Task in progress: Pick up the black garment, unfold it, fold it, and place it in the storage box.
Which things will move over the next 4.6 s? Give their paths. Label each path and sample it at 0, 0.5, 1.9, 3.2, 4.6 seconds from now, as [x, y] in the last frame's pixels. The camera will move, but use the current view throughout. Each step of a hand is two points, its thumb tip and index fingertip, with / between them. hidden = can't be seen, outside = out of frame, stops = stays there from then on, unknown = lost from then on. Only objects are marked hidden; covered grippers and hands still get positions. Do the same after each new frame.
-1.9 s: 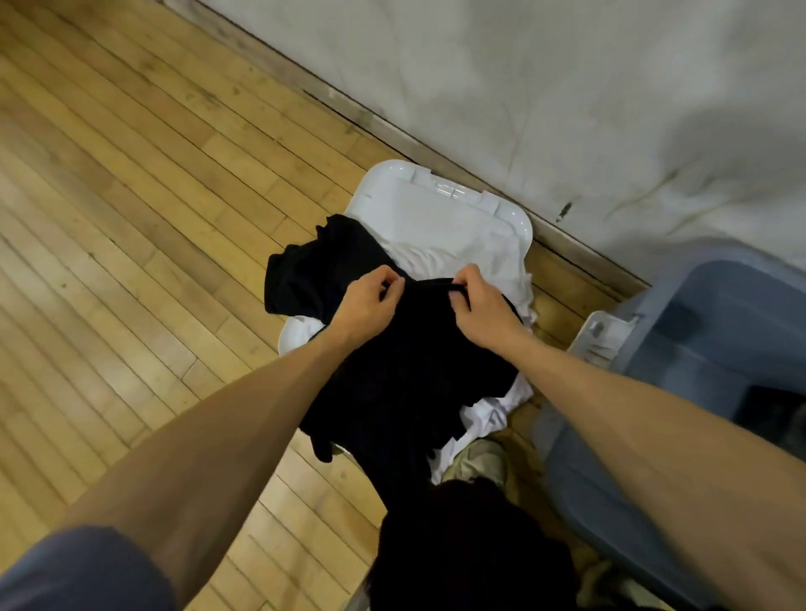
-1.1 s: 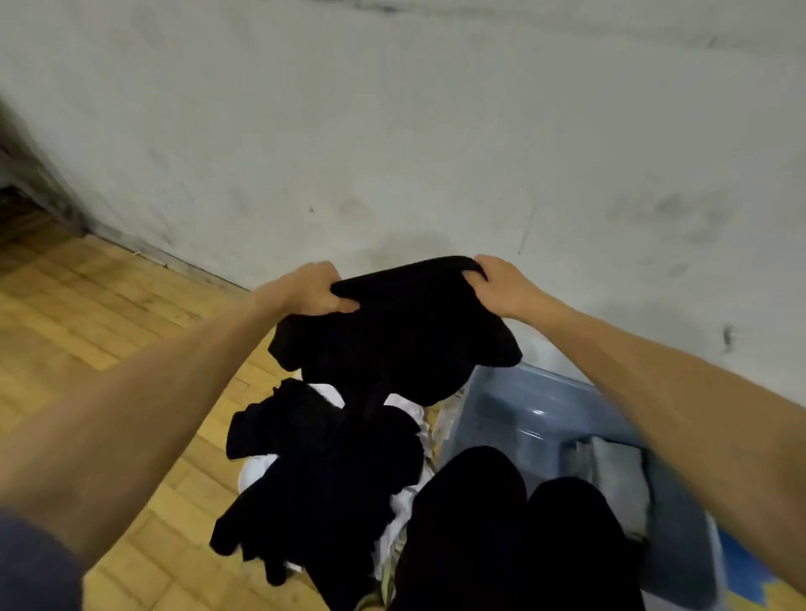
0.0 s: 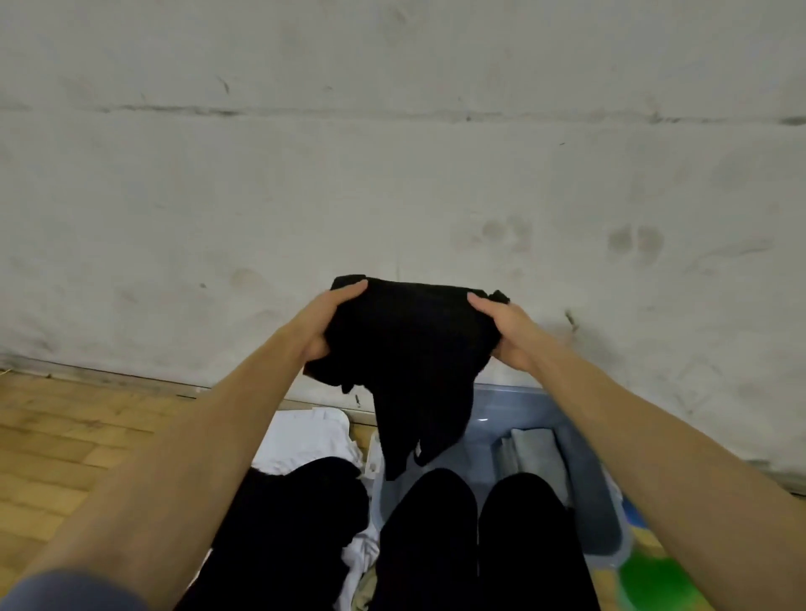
black T-shirt: [413, 346] [442, 320] [462, 329] [454, 389] [458, 364]
left hand: [374, 287]/[380, 305] [307, 246]/[321, 264] [313, 261]/[303, 260] [331, 321]/[321, 329] [369, 303]/[370, 319]
right hand: [460, 301]/[458, 307] [533, 254]/[530, 267] [633, 277]/[636, 279] [597, 333]/[608, 339] [559, 311]/[556, 319]

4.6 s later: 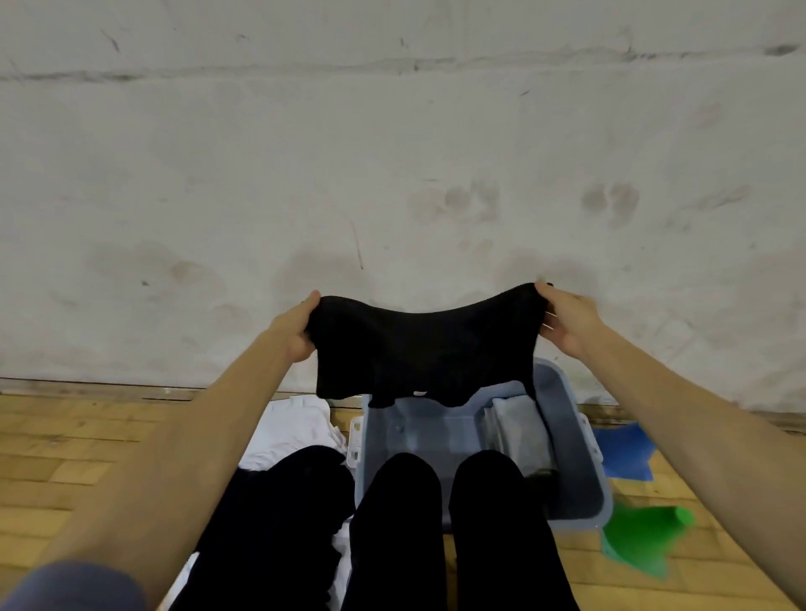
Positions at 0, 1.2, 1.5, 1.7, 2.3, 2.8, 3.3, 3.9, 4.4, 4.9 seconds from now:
black T-shirt: [428, 350] [387, 349] [375, 367] [395, 376] [429, 328] [427, 322] [454, 437] [458, 521] [456, 499] [453, 494]
left hand: [326, 293]/[330, 309] [383, 259]/[393, 281] [387, 267]/[369, 289] [340, 313]/[328, 297] [360, 258]/[380, 271] [355, 268]/[373, 288] [367, 387]/[379, 416] [381, 491]/[393, 506] [376, 462]/[376, 466] [392, 476]/[385, 458]
right hand: [531, 285]/[528, 293] [428, 339]/[461, 288] [440, 342]/[448, 341] [473, 310]/[477, 313] [504, 253]/[490, 263] [515, 262]/[502, 276] [547, 392]/[530, 409] [540, 490]/[546, 522] [533, 465]/[535, 486] [515, 464]/[532, 459]

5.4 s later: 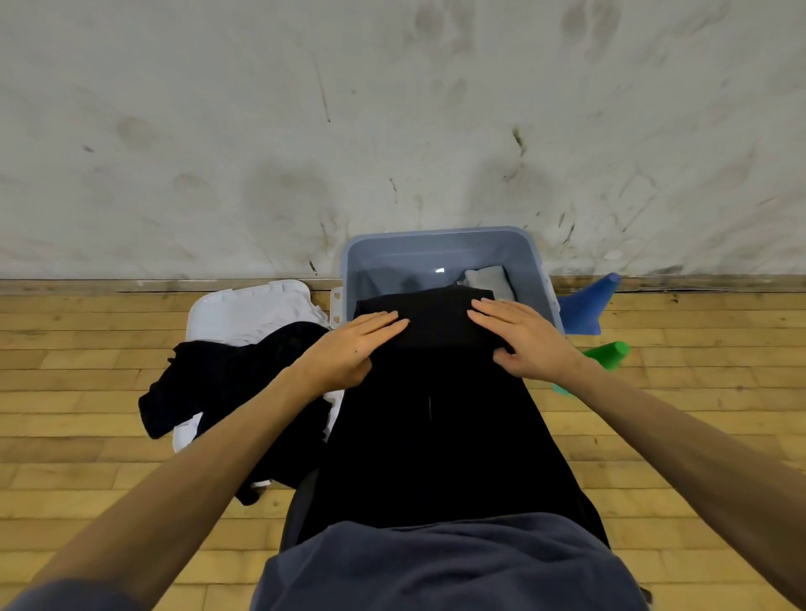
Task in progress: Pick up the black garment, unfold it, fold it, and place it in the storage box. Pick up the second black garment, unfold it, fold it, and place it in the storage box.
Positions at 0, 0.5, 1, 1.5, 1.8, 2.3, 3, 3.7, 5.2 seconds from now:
black T-shirt: [428, 324] [430, 329] [422, 325] [412, 302] [436, 288] [415, 221] [433, 294] [441, 322] [438, 305]
left hand: [367, 351]/[400, 317] [362, 349]/[383, 348] [360, 314]/[360, 313] [354, 280]/[349, 277] [441, 266]/[437, 261] [429, 172]/[435, 187] [423, 261]/[423, 261] [426, 302]/[423, 303] [265, 294]/[276, 296]
right hand: [498, 348]/[471, 310] [502, 337]/[515, 354] [489, 312]/[481, 304] [465, 272]/[474, 301] [458, 259]/[460, 272] [465, 155]/[458, 177] [438, 322]/[440, 324] [447, 351]/[446, 352] [310, 290]/[312, 291]

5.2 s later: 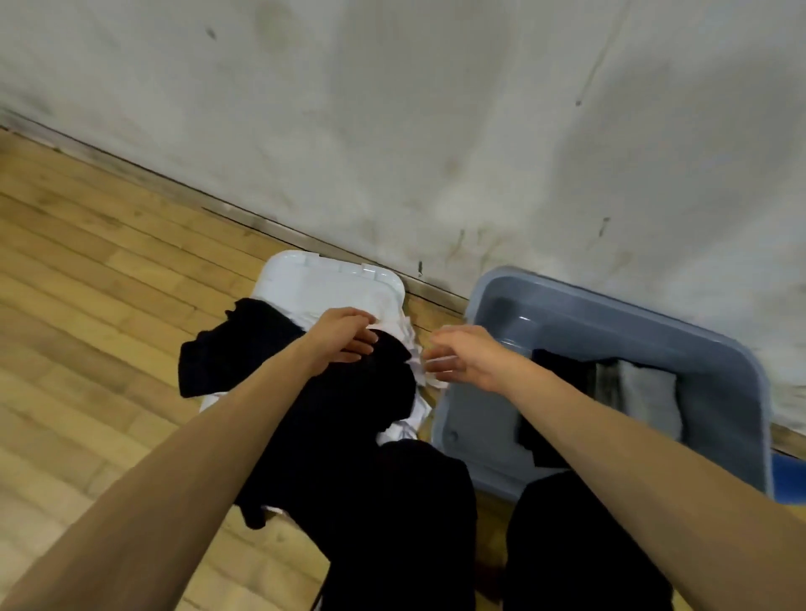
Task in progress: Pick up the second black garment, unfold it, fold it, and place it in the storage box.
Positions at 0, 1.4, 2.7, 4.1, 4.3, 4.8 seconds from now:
black T-shirt: [327, 422] [318, 404] hidden hidden hidden hidden
left hand: [366, 320]/[378, 324] [301, 333]/[310, 340] unknown
right hand: [428, 340]/[428, 340] [384, 310]/[383, 315] unknown

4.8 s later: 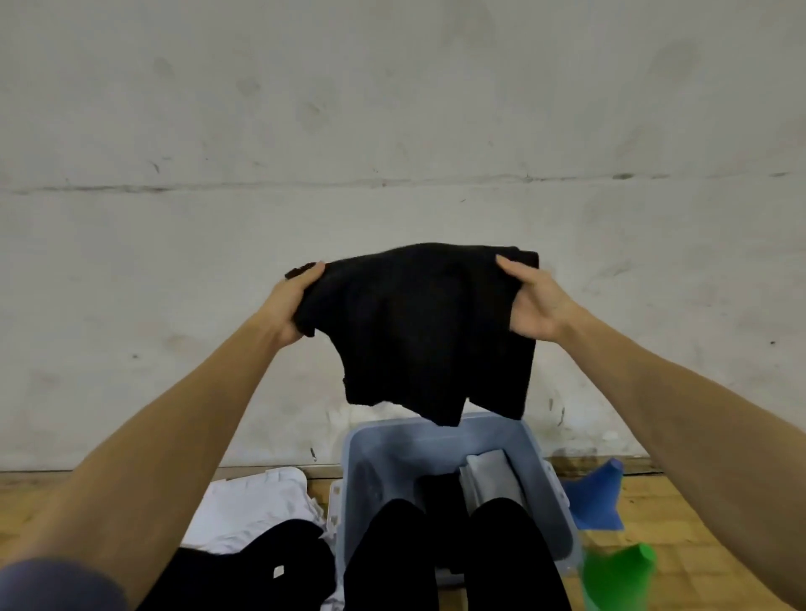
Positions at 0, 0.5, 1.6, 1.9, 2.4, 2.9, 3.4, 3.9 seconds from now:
black T-shirt: [422, 325] [395, 330] [383, 370] [389, 364] [398, 382] [406, 367] [417, 380] [421, 400]
left hand: [323, 259]/[334, 272] [297, 258]/[284, 272] [256, 280]/[248, 290] [242, 281]/[240, 275] [272, 328]/[289, 312] [265, 295]/[266, 298] [281, 288]/[286, 304] [318, 347]/[318, 358]
right hand: [494, 260]/[473, 264] [501, 283]/[497, 285] [526, 305]/[531, 293] [534, 312]/[531, 294] [558, 327]/[541, 326] [546, 300]/[541, 302] [550, 295]/[544, 307] [521, 343]/[521, 353]

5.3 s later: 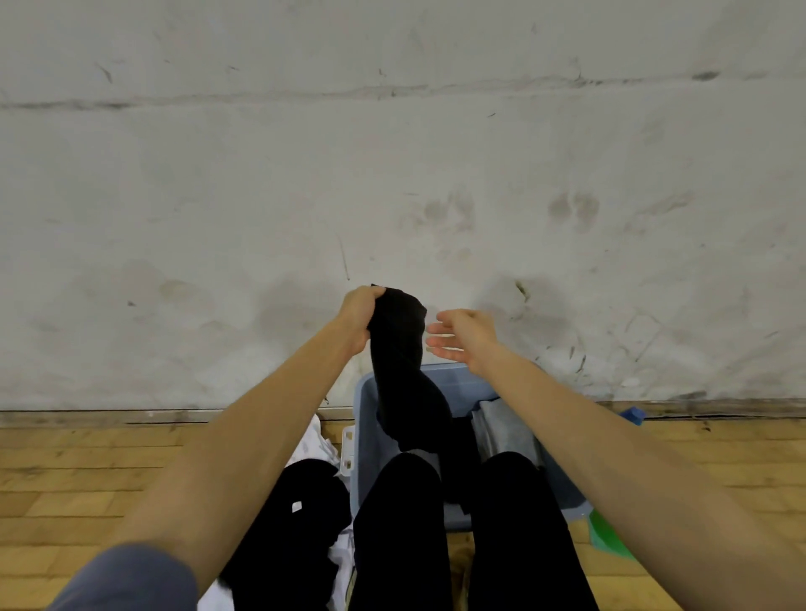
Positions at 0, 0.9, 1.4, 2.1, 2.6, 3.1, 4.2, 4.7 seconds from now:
black T-shirt: [403, 368] [402, 355] [418, 341] [445, 459] [455, 538] [451, 505] [438, 439] [448, 471]
left hand: [384, 296]/[396, 299] [325, 272]/[342, 281] [333, 273]/[350, 283] [362, 420]/[377, 427] [389, 525]/[399, 533] [383, 475]/[389, 475] [404, 412]/[404, 411] [388, 475]/[389, 454]
right hand: [442, 322]/[436, 321] [468, 297]/[464, 298] [490, 264]/[482, 276] [519, 419]/[516, 438] [517, 522]/[521, 547] [520, 467]/[528, 495] [483, 405]/[478, 401] [518, 448]/[519, 446]

